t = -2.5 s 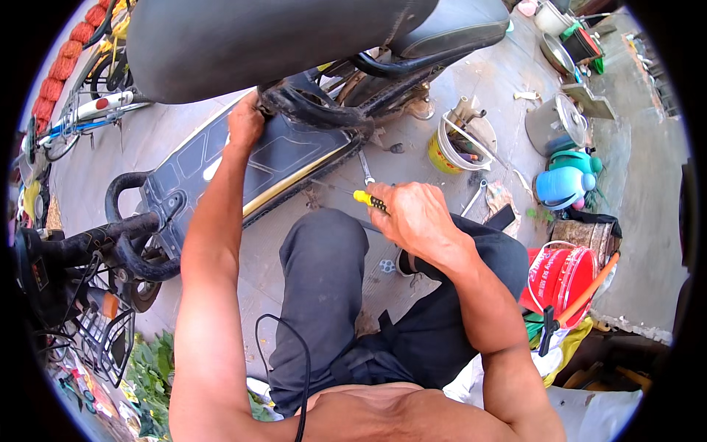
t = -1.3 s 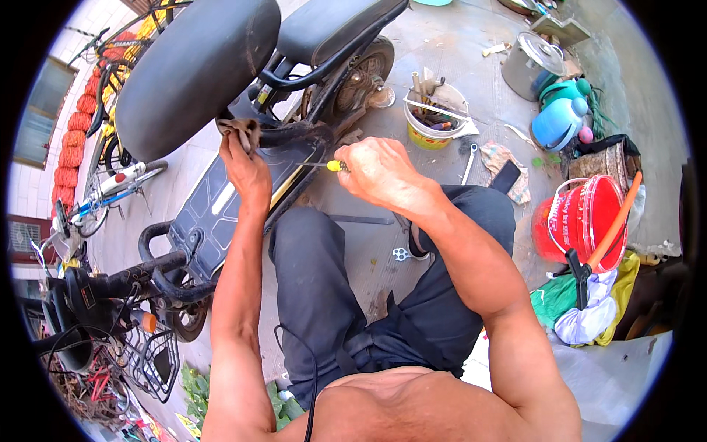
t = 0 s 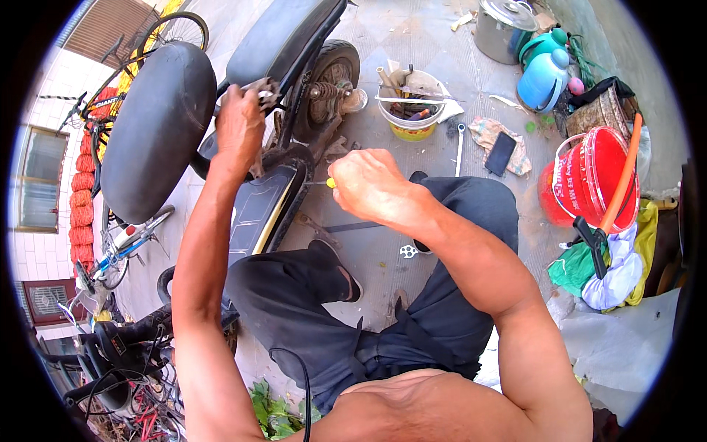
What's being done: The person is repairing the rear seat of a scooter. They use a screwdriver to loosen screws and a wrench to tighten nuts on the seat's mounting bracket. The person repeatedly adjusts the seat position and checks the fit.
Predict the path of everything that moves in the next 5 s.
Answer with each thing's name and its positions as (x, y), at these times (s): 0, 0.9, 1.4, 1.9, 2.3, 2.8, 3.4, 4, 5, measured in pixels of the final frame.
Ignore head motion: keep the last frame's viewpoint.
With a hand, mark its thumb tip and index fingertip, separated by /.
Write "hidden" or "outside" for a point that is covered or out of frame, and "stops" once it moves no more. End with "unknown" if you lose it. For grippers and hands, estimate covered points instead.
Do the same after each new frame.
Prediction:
yellow-handled screwdriver: (331, 182) (340, 174) (349, 163) (358, 163) (354, 158) (337, 171) (360, 162) (354, 165) (342, 172)
dirty grey rag: (261, 94) (307, 53) (355, 2) (314, 45) (260, 107) (271, 54) (274, 134) (267, 160) hidden
left hand: (254, 106)/(256, 98) (301, 66)/(304, 59) outside (308, 51)/(307, 51) (253, 105)/(248, 96) (262, 62)/(267, 46) (267, 153)/(263, 134) (257, 177)/(256, 159) (212, 131)/(208, 132)
right hand: (342, 188)/(348, 185) (354, 183)/(358, 183) (363, 176)/(366, 171) (369, 171)/(374, 170) (369, 164)/(371, 158) (347, 177)/(349, 167) (373, 168)/(380, 164) (368, 171)/(368, 157) (356, 177)/(354, 163)

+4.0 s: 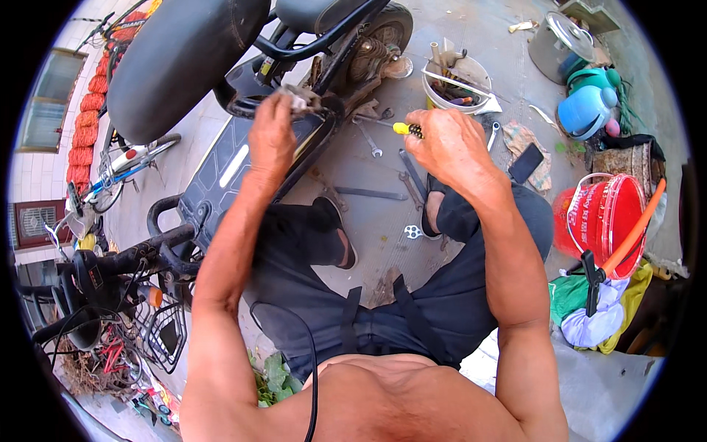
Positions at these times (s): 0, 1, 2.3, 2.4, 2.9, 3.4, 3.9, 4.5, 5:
yellow-handled screwdriver: (400, 128) (386, 132) (390, 130) (396, 128) (384, 128) (379, 131) (384, 130) (380, 130) (378, 132)
dirty grey rag: (300, 101) hidden (269, 85) (279, 79) (279, 86) (289, 21) (281, 22) (283, 26) (275, 84)
left hand: (285, 117)/(289, 97) (243, 61)/(239, 61) (245, 72)/(242, 60) (262, 60)/(259, 50) (264, 68)/(261, 60) (277, 22)/(275, 17) (274, 26)/(271, 25) (274, 33)/(273, 27) (267, 87)/(260, 75)
right hand: (414, 139)/(415, 125) (401, 141)/(400, 126) (405, 142)/(410, 138) (410, 141)/(417, 137) (396, 139)/(400, 128) (397, 144)/(399, 140) (401, 145)/(403, 141) (395, 143)/(392, 125) (392, 146)/(392, 127)

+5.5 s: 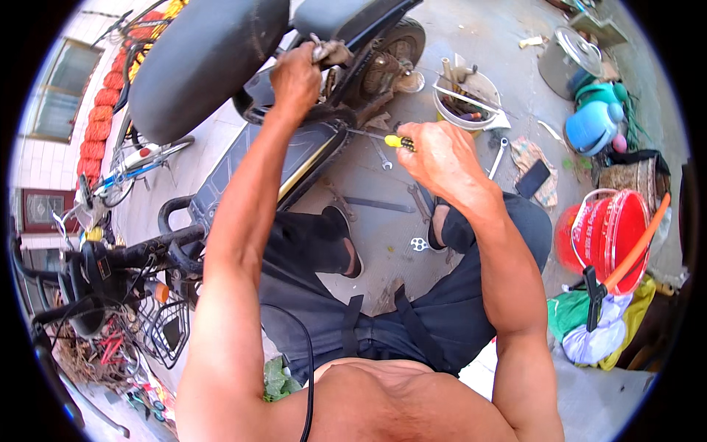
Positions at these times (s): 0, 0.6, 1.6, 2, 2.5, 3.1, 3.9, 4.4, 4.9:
yellow-handled screwdriver: (392, 140) (394, 132) (360, 31) (299, 21) (296, 26) (308, 33) (468, 86) (483, 241) (474, 248)
dirty grey rag: (329, 53) (337, 182) (363, 208) stops
black padded scooter saddle: (207, 61) (207, 61) (204, 64) (203, 67) (207, 68) (210, 67) (204, 51) (185, 71) (194, 56)
left hand: (313, 56)/(316, 52) (327, 174)/(323, 168) (126, 113)/(145, 89) (125, 117)/(141, 94) (131, 111)/(144, 94) (131, 109)/(144, 94) (194, 100)/(199, 87) (212, 68)/(210, 63) (219, 70)/(212, 68)
right hand: (408, 151)/(407, 136) (405, 144)/(407, 127) outside/(328, 7) outside outside outside (447, 91)/(453, 98) (476, 244)/(486, 243) (463, 251)/(471, 249)

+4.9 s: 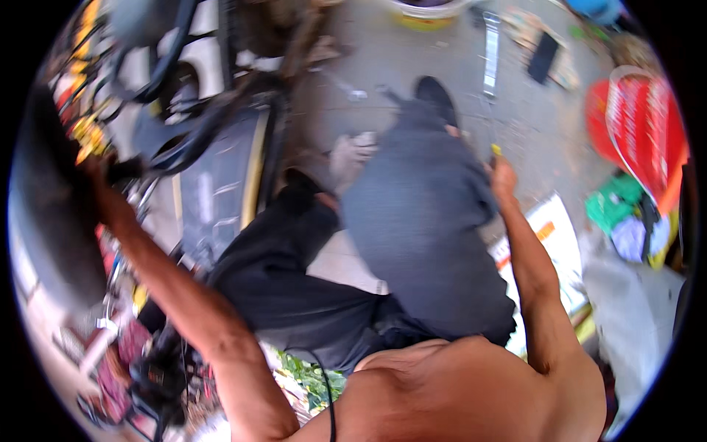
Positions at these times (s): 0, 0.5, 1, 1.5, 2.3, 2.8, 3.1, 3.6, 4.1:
black padded scooter saddle: (53, 204) (50, 196) (38, 209) (22, 216) (23, 224) (49, 214) (70, 201) (98, 190) (105, 166)
flat rusty multi-spanner: hidden hidden hidden hidden (505, 115) (490, 73) (371, 54) (149, 154) (136, 154)
left hand: (95, 158)/(92, 154) (117, 215)/(111, 210) (50, 317)/(50, 299) (55, 316)/(46, 293) (57, 326)/(48, 302) (70, 324)/(65, 299) (110, 239)/(109, 226) (102, 177)/(87, 179) (106, 170)/(100, 172)
right hand: (486, 164)/(495, 159) (473, 156)/(478, 162) (479, 160)/(485, 165) (487, 158)/(491, 161) (501, 127)/(506, 128) (499, 85)/(495, 87) (406, 59)/(399, 56) (154, 151)/(174, 137) (119, 166)/(134, 145)

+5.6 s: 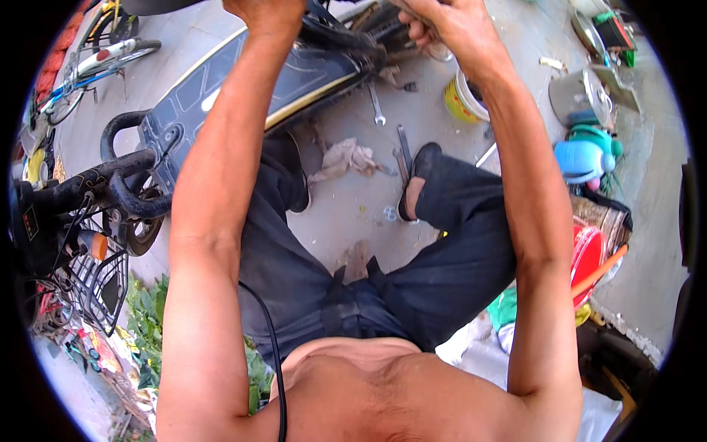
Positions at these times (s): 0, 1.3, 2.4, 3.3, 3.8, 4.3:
black padded scooter saddle: (160, 6) outside outside outside outside outside
flat rusty multi-spanner: (418, 13) hidden hidden (371, 193) stops
small rusty open-end wrench: (401, 168) (401, 168) (388, 169) (385, 89) outside outside
right hand: outside/(409, 11) (391, 183)/(392, 182) (394, 182)/(394, 183) (387, 108)/(392, 106) outside outside

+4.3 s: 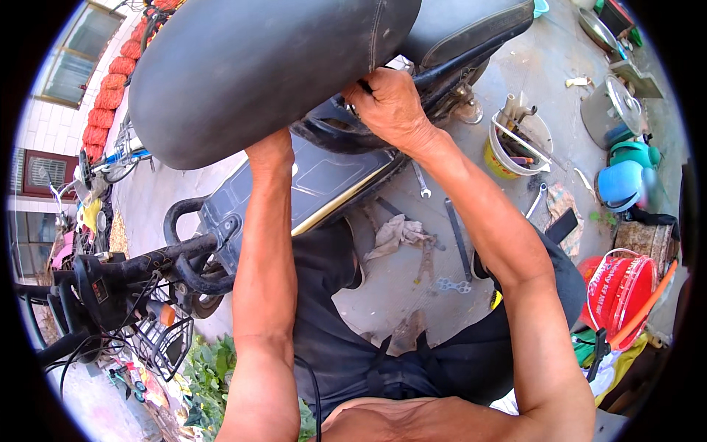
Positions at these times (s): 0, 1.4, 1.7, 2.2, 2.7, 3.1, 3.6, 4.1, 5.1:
black padded scooter saddle: (268, 72) (287, 38) (282, 39) (294, 33) (287, 35) (284, 32) (283, 37) (277, 37) (285, 42)
left hand: (262, 86)/(244, 79) (303, 86)/(295, 77) (302, 86)/(294, 75) (311, 79)/(300, 71) (307, 78)/(297, 71) (296, 76)/(286, 69) (288, 74)/(283, 73) (252, 84)/(253, 72) (262, 80)/(262, 75)
right hand: (341, 83)/(345, 77) (354, 77)/(348, 72) (346, 80)/(345, 76) (353, 80)/(354, 88) (314, 95)/(312, 88) (348, 72)/(358, 73) (340, 83)/(348, 103) (320, 87)/(327, 109) (300, 99)/(296, 124)

